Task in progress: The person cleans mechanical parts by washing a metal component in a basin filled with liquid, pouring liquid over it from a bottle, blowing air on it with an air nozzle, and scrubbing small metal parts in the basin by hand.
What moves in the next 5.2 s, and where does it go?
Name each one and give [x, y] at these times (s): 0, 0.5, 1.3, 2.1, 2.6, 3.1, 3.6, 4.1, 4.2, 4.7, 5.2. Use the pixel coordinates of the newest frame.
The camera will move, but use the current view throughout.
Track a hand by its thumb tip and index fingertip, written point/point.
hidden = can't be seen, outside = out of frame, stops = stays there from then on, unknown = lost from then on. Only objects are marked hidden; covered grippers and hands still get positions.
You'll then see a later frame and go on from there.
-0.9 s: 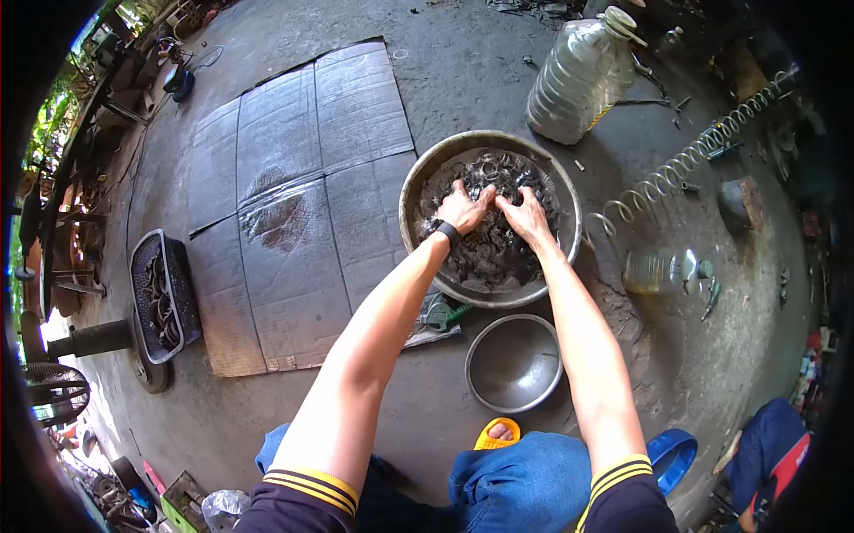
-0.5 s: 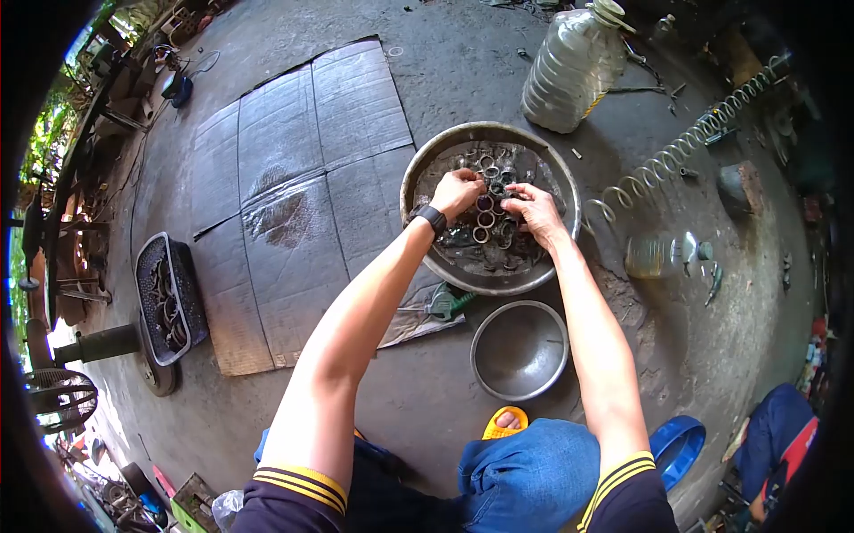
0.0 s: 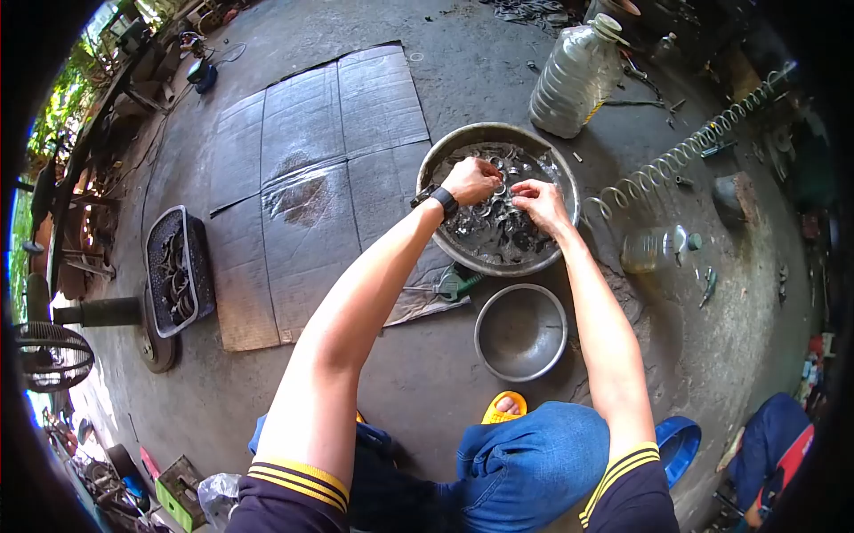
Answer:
bunch of small metal rings and parts: [500, 191] [512, 200] [505, 166] [478, 189] [505, 185] [519, 175] [514, 169] [503, 169] [503, 170] [493, 166] [483, 162]
left hand: [497, 182]/[498, 180] [498, 195]/[497, 197] [496, 160]/[496, 162] [485, 160]/[484, 170] [497, 169]/[498, 174] [510, 171]/[511, 175] [511, 162]/[509, 167] [500, 157]/[503, 159] [497, 156]/[502, 158] [489, 151]/[493, 152] [474, 135]/[487, 147]
right hand: [514, 203]/[513, 190] [526, 214]/[521, 199] [515, 162]/[512, 156] [492, 223]/[497, 201] [518, 181]/[524, 177] [524, 156]/[521, 154] [519, 155]/[522, 157] [510, 148]/[508, 152] [510, 148]/[509, 152] [499, 158]/[506, 154] [482, 168]/[488, 148]

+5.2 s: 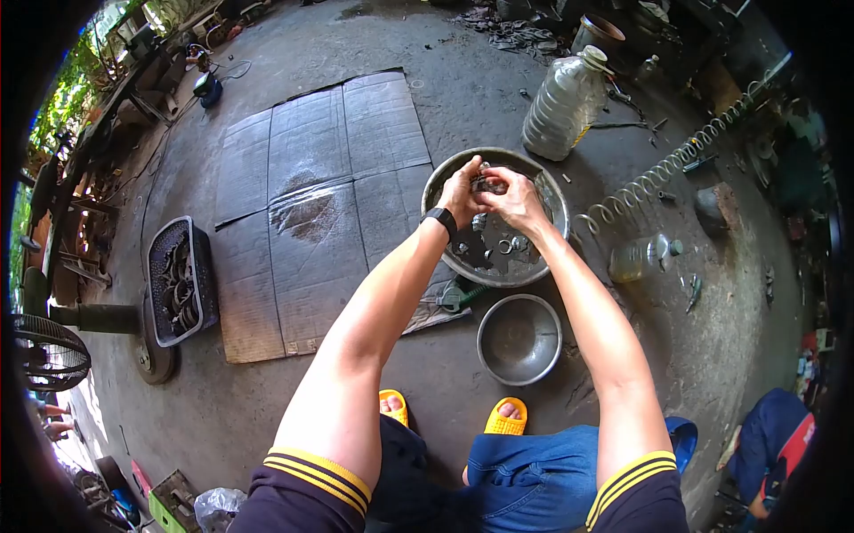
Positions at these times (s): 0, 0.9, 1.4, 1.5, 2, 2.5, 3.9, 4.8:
bunch of small metal rings and parts: [486, 183] [472, 196] [485, 198] [490, 192] [488, 195] [474, 194] [488, 194] [488, 184]
left hand: [477, 158]/[489, 169] [468, 172]/[477, 179] [465, 162]/[490, 179] [473, 164]/[500, 179] [486, 167]/[495, 175] [473, 167]/[481, 174] [485, 168]/[499, 178] [499, 185]/[497, 180]
right hand: [485, 188]/[489, 170] [499, 242]/[499, 219] [514, 197]/[513, 191] [506, 195]/[504, 185] [508, 173]/[504, 166] [478, 237]/[494, 211] [501, 186]/[497, 172] [534, 197]/[538, 196]

